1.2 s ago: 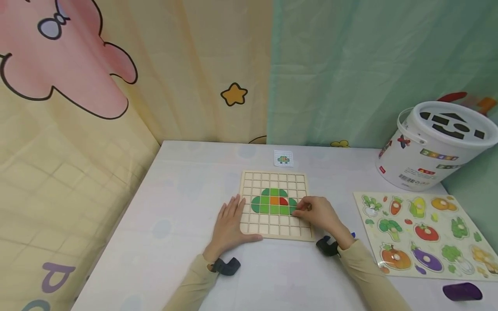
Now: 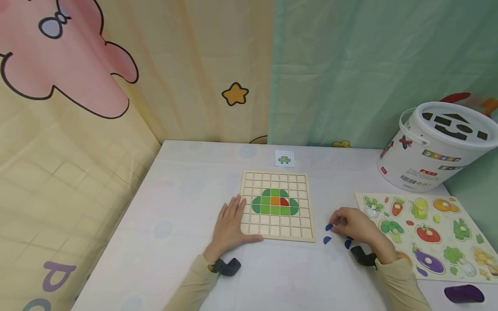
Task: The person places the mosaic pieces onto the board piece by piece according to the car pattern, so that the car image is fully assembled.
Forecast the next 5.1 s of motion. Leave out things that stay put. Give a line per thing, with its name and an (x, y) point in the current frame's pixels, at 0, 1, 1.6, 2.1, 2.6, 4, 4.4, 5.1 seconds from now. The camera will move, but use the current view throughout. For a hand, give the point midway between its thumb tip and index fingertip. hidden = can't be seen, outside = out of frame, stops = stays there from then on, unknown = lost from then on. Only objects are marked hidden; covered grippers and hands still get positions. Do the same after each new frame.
blue semicircle mosaic piece: (329, 227) (308, 220) (268, 218) stops
blue semicircle mosaic piece: (327, 239) (327, 239) (327, 239) (327, 239) (327, 239) (326, 240) (325, 239) (295, 227)
right hand: (331, 229) (308, 225) (267, 220) (263, 218) (263, 219) (325, 242) (326, 242) (293, 231)

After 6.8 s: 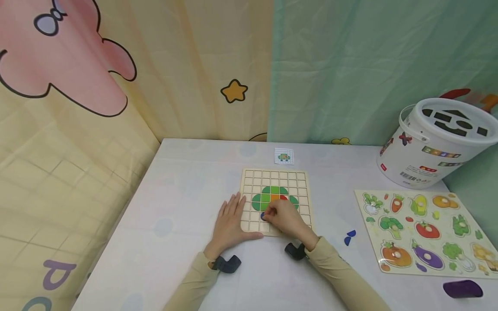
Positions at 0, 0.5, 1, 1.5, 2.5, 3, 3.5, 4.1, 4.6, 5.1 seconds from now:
blue semicircle mosaic piece: (351, 233) (351, 233) (351, 233) (351, 233) (347, 232) (343, 227) (341, 229) (305, 215) (284, 215) (284, 214)
right hand: (263, 219) (262, 221) (308, 213) (354, 228) (348, 233) (343, 231) (341, 232) (305, 218) (282, 217) (283, 217)

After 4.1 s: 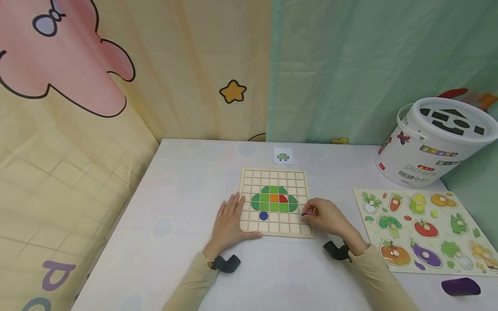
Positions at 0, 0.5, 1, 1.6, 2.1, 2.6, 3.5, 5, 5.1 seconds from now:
blue semicircle mosaic piece: (304, 214) (283, 214) stops
blue semicircle mosaic piece: (347, 239) (347, 239) (347, 239) (347, 239) (347, 239) (347, 239) (344, 239) (283, 217) (282, 217)
right hand: (304, 218) (281, 217) (282, 217) (282, 218) (282, 217) (319, 223) (344, 243) (283, 221) (282, 221)

